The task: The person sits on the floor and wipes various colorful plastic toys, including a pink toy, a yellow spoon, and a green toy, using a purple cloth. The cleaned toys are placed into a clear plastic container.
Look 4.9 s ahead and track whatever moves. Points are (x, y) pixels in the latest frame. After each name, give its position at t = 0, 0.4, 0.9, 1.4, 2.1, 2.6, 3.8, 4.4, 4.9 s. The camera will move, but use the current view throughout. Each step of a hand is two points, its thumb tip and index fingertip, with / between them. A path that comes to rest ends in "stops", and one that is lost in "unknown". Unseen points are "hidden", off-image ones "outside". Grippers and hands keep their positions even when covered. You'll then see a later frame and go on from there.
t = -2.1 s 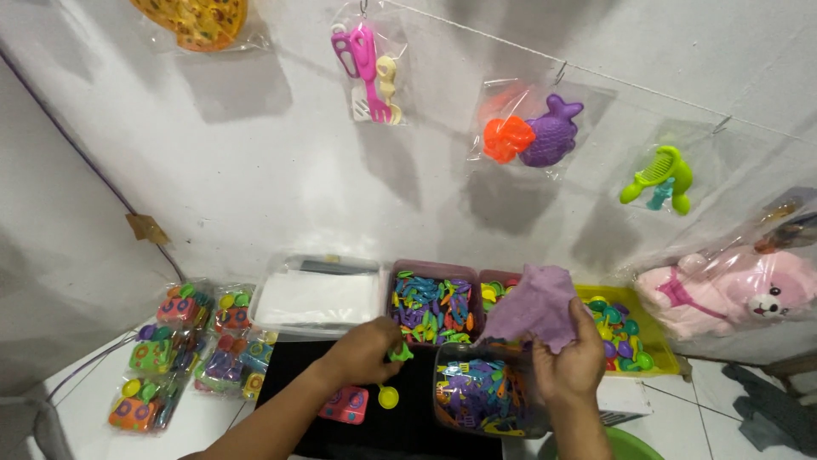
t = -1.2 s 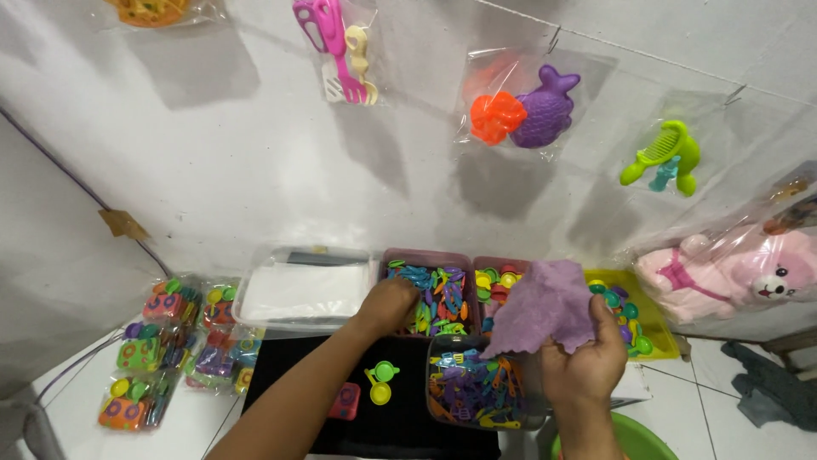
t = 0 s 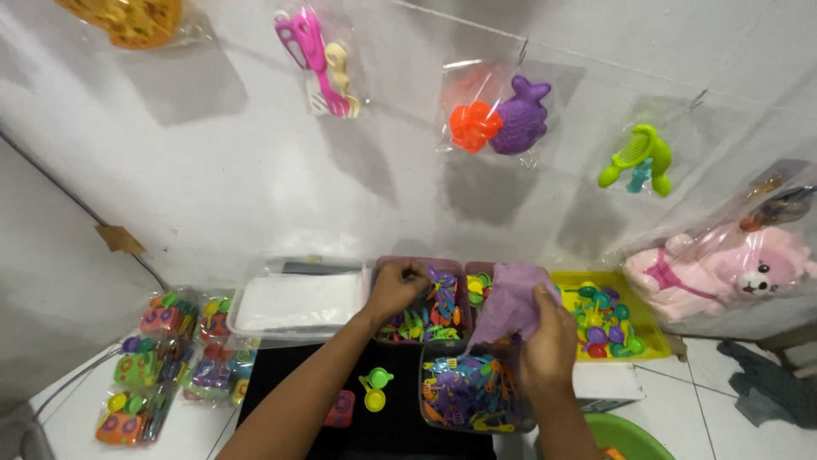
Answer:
purple cloth: (511, 302) (448, 304) (432, 301) (425, 291) (424, 313) (421, 301) (399, 299) (399, 300) (408, 331)
small purple toy cutlery: (420, 275) (429, 302) (404, 281) (394, 280) (380, 278) (394, 293) hidden hidden (366, 277)
left hand: (428, 280)/(432, 280) (426, 316)/(428, 313) (409, 298)/(418, 281) (401, 291)/(419, 277) (374, 277)/(386, 274) (399, 300)/(407, 289) (382, 289)/(405, 294) (381, 289)/(394, 310) (358, 280)/(369, 265)
right hand: (538, 288)/(520, 286) (477, 300)/(443, 313) (434, 319)/(419, 322) (400, 342)/(401, 327) (450, 345)/(446, 323) (411, 338)/(410, 345) (394, 336)/(383, 303) (394, 337)/(384, 311) (449, 345)/(451, 318)

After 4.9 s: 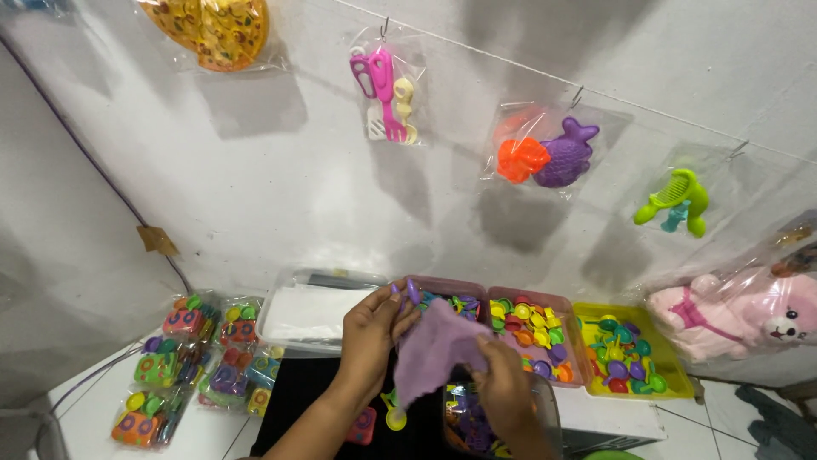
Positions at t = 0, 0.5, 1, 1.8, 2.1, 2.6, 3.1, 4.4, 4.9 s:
purple cloth: (435, 349) (450, 317) (447, 318) (523, 342) (523, 354) (539, 357) (541, 366) (475, 320) (462, 307)
small purple toy cutlery: (407, 293) (430, 316) (428, 315) (387, 391) (385, 393) (383, 397) (383, 397) (383, 397) hidden
small yellow toy spoon: hidden hidden hidden hidden hidden hidden hidden (460, 305) (444, 310)
left hand: (399, 295)/(408, 281) (435, 324)/(445, 315) (434, 324)/(443, 309) (387, 381)/(392, 381) (380, 392)/(382, 387) (409, 352)/(413, 352) (413, 309)/(411, 310) (463, 315)/(466, 314) (445, 314)/(461, 299)
right hand: (475, 366)/(479, 339) (449, 351)/(445, 317) (453, 349)/(449, 319) (571, 332)/(554, 316) (586, 334)/(563, 324) (596, 337)/(575, 318) (601, 343)/(575, 325) (488, 322)/(467, 345) (457, 339)/(444, 333)

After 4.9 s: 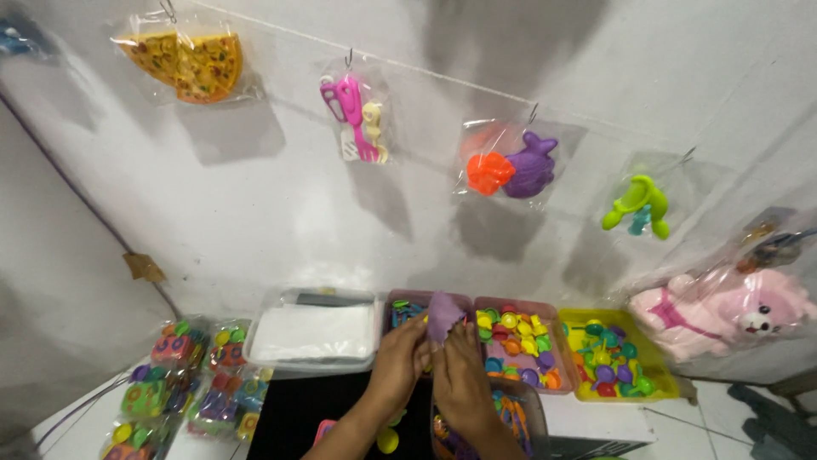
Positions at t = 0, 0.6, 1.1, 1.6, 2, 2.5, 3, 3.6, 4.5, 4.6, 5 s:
purple cloth: (443, 316) (432, 313) (430, 314) (430, 316) (416, 320) (416, 322) (420, 323) (417, 325) stops
small yellow toy spoon: (425, 319) (417, 312) (411, 306) (408, 306) (407, 309) (405, 313) (404, 317) (406, 323) (402, 319) stops
left hand: (425, 322)/(441, 308) (416, 320)/(425, 304) (406, 317)/(421, 296) (402, 310)/(420, 300) (407, 313)/(415, 327) (403, 304)/(427, 317) (401, 301)/(422, 315) (407, 317)/(421, 327) (404, 312)/(419, 325) (400, 308)/(419, 320) (397, 312)/(415, 312)
right hand: (438, 347)/(426, 343) (428, 350)/(429, 331) (423, 345)/(416, 327) (426, 347)/(416, 326) (422, 355)/(418, 324) (423, 352)/(412, 315) (425, 350)/(421, 325) (424, 351)/(417, 324) (418, 357)/(408, 319) stops

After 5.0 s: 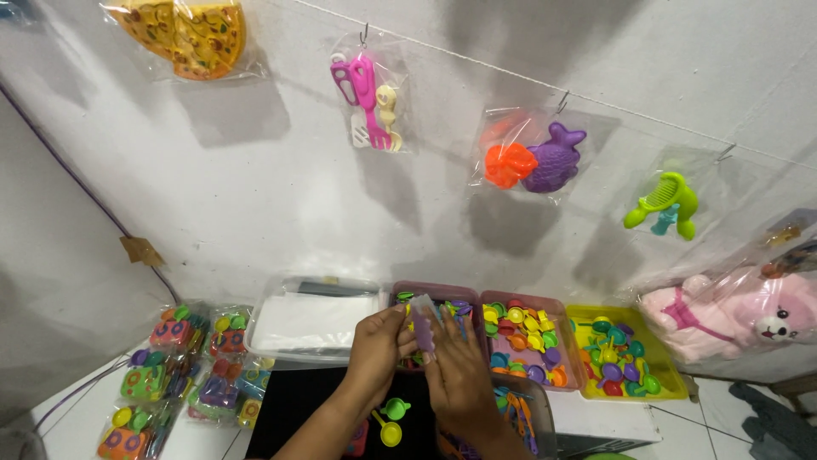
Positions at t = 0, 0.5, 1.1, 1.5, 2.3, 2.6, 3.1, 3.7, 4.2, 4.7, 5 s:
purple cloth: (423, 326) (430, 331) (517, 339) (527, 335) (524, 334) (524, 333) (536, 329) (540, 331) stops
small yellow toy spoon: (408, 312) (417, 326) (388, 382) (384, 391) (377, 408) stops
orange toy utensil set: hidden hidden hidden hidden hidden hidden hidden hidden hidden (520, 411) (490, 367)
left hand: (406, 307)/(424, 307) (414, 320)/(429, 325) (387, 369)/(384, 385) (383, 406)/(386, 401) (478, 417)/(478, 420) (467, 419)/(466, 418) (454, 339)/(448, 344) (483, 408)/(474, 413) (513, 428)/(517, 425) (522, 407)/(507, 420) (489, 374)/(478, 362)
right hand: (429, 355)/(420, 314) (434, 348)/(428, 316) (574, 320)/(557, 314) (584, 320)/(568, 317) (575, 318)/(559, 315) (577, 317)/(561, 317) (590, 318)/(576, 313) (595, 320)/(578, 314) (597, 320)/(579, 319) stops

